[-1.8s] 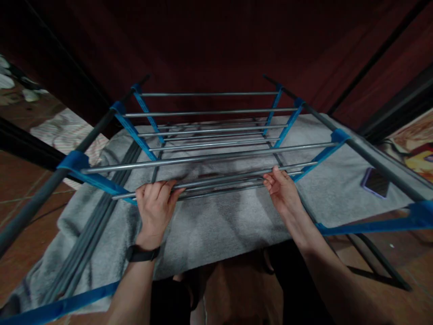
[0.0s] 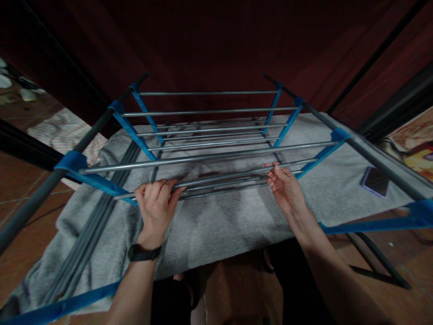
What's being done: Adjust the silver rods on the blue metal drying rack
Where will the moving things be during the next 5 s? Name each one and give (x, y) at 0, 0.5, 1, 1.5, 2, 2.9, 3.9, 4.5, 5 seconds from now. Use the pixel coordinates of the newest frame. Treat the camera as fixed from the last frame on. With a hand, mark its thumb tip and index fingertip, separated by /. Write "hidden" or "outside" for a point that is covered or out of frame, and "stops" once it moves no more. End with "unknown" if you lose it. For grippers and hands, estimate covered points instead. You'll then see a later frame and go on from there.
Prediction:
silver metal rod: (215, 179) (217, 178) (217, 177) (219, 177) (221, 178) (223, 177) (227, 179) stops
left hand: (180, 189)/(177, 182) (177, 188)/(174, 182) (171, 188)/(170, 180) (170, 188)/(173, 180) (171, 187)/(175, 180) (162, 187)/(168, 179) (174, 189)/(183, 181) (187, 188)/(192, 181) (201, 190)/(198, 182)
right hand: (274, 166)/(278, 171) (275, 166)/(277, 170) (275, 165)/(278, 171) (275, 164)/(278, 170) (257, 174)/(262, 173) (255, 172)/(261, 176) (254, 174)/(259, 176) (254, 172)/(258, 175) (252, 174)/(255, 173)

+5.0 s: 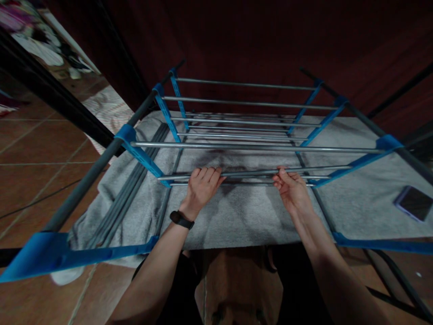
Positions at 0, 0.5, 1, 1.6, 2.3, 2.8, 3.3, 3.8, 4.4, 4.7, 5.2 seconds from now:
silver metal rod: (253, 172) (254, 174) (252, 173) (250, 172) (242, 171) (244, 171) (243, 171) stops
left hand: (224, 178)/(221, 170) (225, 179)/(223, 172) (223, 179)/(222, 172) (217, 178)/(214, 173) (212, 177)/(208, 172) (206, 176)/(205, 172) (207, 176)/(206, 171) (205, 174)/(206, 169) (207, 175)/(206, 169) stops
right hand: (279, 170)/(281, 170) (278, 169)/(282, 169) (278, 170)/(283, 169) (284, 167)/(287, 170) (292, 164)/(295, 169) (295, 163)/(297, 172) (294, 165)/(298, 171) (292, 167)/(299, 172) (298, 164)/(300, 169) stops

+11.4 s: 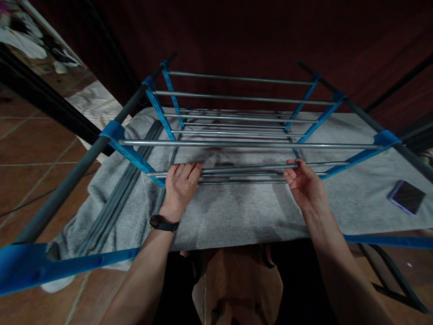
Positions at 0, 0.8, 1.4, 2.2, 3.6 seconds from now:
left hand: (199, 172)/(203, 166) (202, 173)/(208, 168) (214, 175)/(222, 167) (196, 179)/(204, 165) (114, 160)/(144, 158)
right hand: (300, 162)/(300, 164) (282, 167)/(286, 166) (282, 168)/(285, 168) (284, 167)/(286, 169) (264, 167)/(264, 164)

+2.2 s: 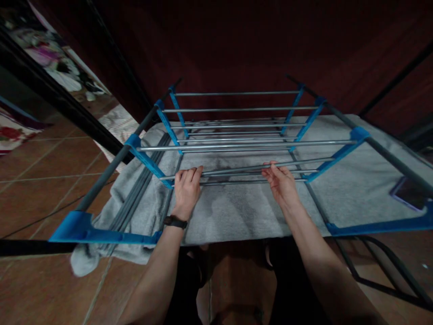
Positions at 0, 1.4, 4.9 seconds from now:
silver metal rod: (245, 169) (242, 165) (227, 162)
left hand: (198, 178)/(204, 167) (133, 163)/(155, 162) unknown
right hand: (272, 164)/(275, 167) (253, 165)/(255, 163) (159, 169)/(160, 169)

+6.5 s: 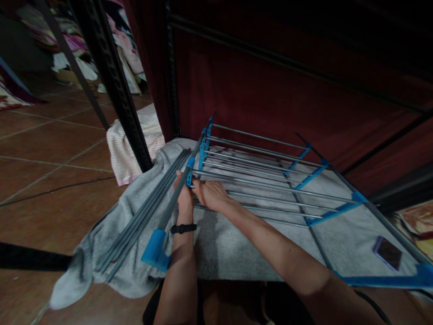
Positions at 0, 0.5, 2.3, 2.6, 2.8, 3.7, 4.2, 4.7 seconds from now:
silver metal rod: (260, 197) (260, 197) (260, 196) (260, 196) (265, 197) (283, 196) stops
right hand: (192, 190)/(193, 186) (192, 189)/(192, 182) (194, 189)/(192, 185) (195, 190)/(194, 184) (212, 192)/(213, 189) (229, 220)/(221, 215) (233, 211)/(227, 203) (234, 209)/(229, 204)

